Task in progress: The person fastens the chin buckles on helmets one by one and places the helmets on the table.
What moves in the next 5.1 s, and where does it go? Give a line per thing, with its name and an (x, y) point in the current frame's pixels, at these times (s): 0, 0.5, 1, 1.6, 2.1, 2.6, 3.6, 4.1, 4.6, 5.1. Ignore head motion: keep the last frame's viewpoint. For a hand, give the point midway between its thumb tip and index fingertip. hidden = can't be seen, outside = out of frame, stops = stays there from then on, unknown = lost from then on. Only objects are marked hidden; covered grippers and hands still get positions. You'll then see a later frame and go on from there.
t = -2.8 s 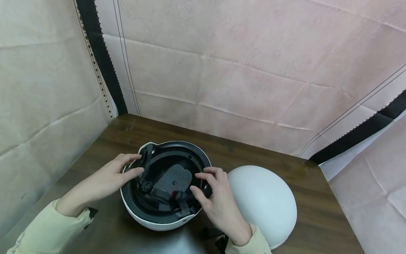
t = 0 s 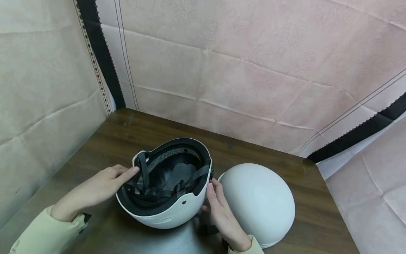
left hand: (134, 173) (132, 175) (132, 178) (132, 181) (134, 182) (134, 178) (161, 189) (161, 190) (157, 192) (155, 192)
right hand: (208, 180) (208, 179) (207, 179) (203, 180) (199, 182) (198, 183) (201, 182) (199, 182) stops

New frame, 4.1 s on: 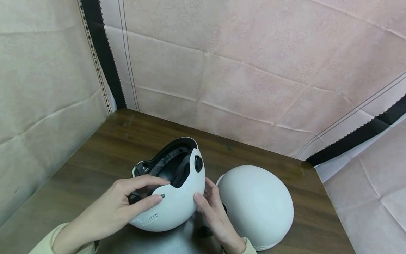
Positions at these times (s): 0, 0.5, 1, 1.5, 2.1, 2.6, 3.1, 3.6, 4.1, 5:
left hand: (163, 190) (159, 192) (157, 191) (153, 193) (150, 188) (146, 185) (143, 183) (143, 184) (141, 183) (145, 184)
right hand: (200, 183) (198, 182) (198, 182) (200, 181) (199, 181) (199, 181) (194, 179) stops

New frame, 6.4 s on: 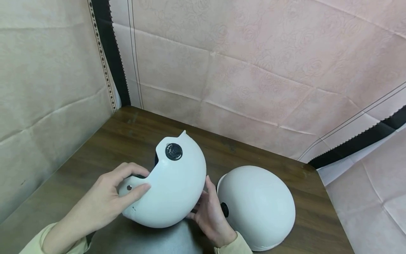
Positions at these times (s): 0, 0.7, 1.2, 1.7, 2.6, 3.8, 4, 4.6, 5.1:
white helmet: (166, 181) (164, 181) (162, 180) (160, 179) (160, 178) stops
left hand: (148, 183) (147, 179) (145, 177) (142, 174) (141, 169) (138, 165) (140, 164) (140, 164) (137, 161)

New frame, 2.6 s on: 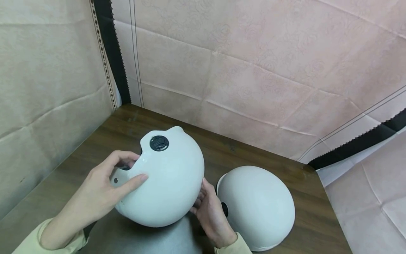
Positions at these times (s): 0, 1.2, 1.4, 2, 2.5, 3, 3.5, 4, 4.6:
left hand: (141, 167) (138, 164) (140, 163) (140, 162) (138, 160) (140, 158) (138, 156) stops

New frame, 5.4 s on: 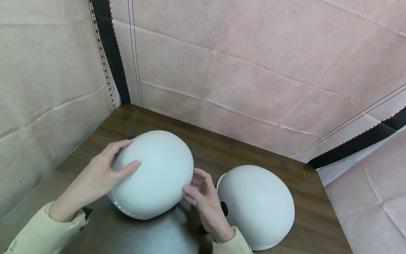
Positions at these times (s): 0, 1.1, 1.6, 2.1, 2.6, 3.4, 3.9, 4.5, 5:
right hand: (187, 178) (183, 175) (183, 176) (182, 176) (180, 176) (180, 176) (180, 176) (192, 181) (252, 179)

